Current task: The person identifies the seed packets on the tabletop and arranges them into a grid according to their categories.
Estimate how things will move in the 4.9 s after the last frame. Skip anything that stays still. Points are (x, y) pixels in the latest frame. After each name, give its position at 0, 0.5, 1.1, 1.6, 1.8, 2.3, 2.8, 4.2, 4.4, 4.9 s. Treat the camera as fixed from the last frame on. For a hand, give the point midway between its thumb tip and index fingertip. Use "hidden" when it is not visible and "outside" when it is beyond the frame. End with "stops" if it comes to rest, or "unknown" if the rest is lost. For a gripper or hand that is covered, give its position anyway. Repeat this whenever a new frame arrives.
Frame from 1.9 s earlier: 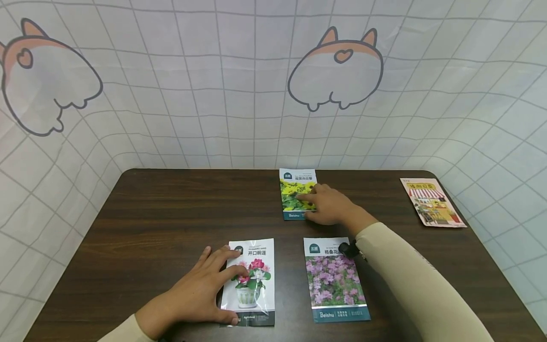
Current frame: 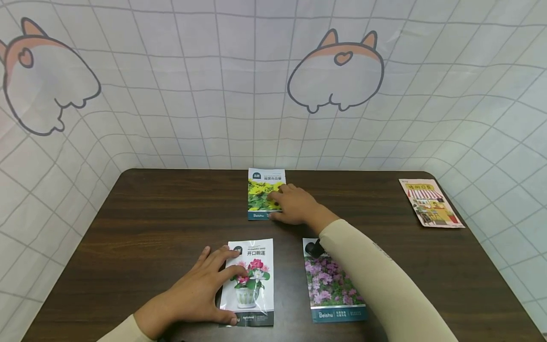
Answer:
yellow sunflower seed packet: (267, 194) (262, 195) (257, 195) stops
right hand: (267, 205) (264, 207) (260, 206) (256, 205) (254, 205) (256, 204) (281, 191) (396, 190) (405, 194) (416, 203)

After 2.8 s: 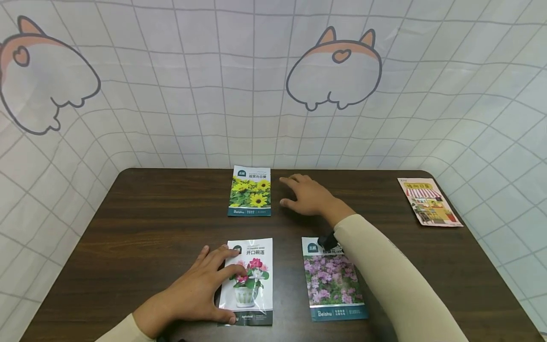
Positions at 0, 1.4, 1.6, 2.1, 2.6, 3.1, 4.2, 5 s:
pink seed packet with striped awning picture: (429, 201) (429, 201) (429, 201) (427, 202) (426, 201) (424, 201) (408, 198) (390, 196)
right hand: (279, 189) (394, 189) (404, 192) (414, 202) (413, 204) (412, 205) (394, 205) (378, 203)

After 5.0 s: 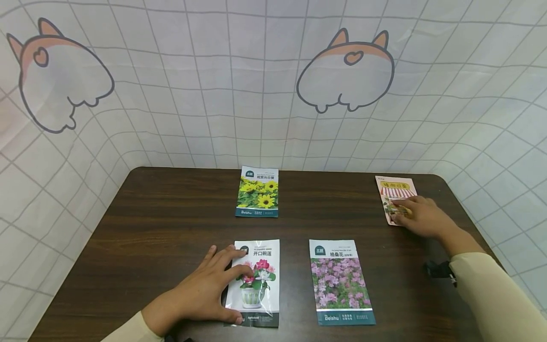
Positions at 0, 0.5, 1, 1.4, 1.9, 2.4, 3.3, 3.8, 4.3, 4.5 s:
pink seed packet with striped awning picture: (401, 200) (393, 198) (388, 196) (382, 196) (376, 197) (371, 195) (359, 194) (352, 195) (346, 194) (344, 194)
right hand: (388, 207) (381, 204) (376, 203) (371, 204) (369, 205) (362, 205) (351, 203) (344, 203) (339, 203) (337, 203)

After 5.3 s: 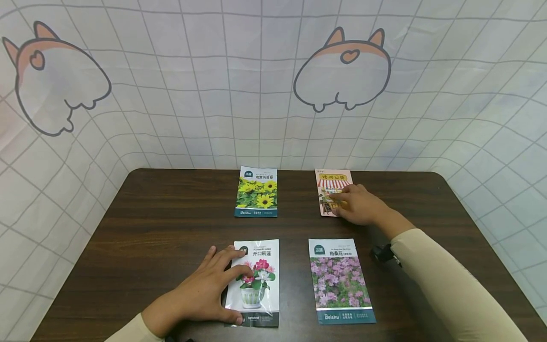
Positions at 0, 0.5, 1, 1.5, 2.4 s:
pink seed packet with striped awning picture: (337, 193) (330, 193) (325, 193) stops
right hand: (328, 202) (322, 202) (316, 202) (314, 202) (320, 197)

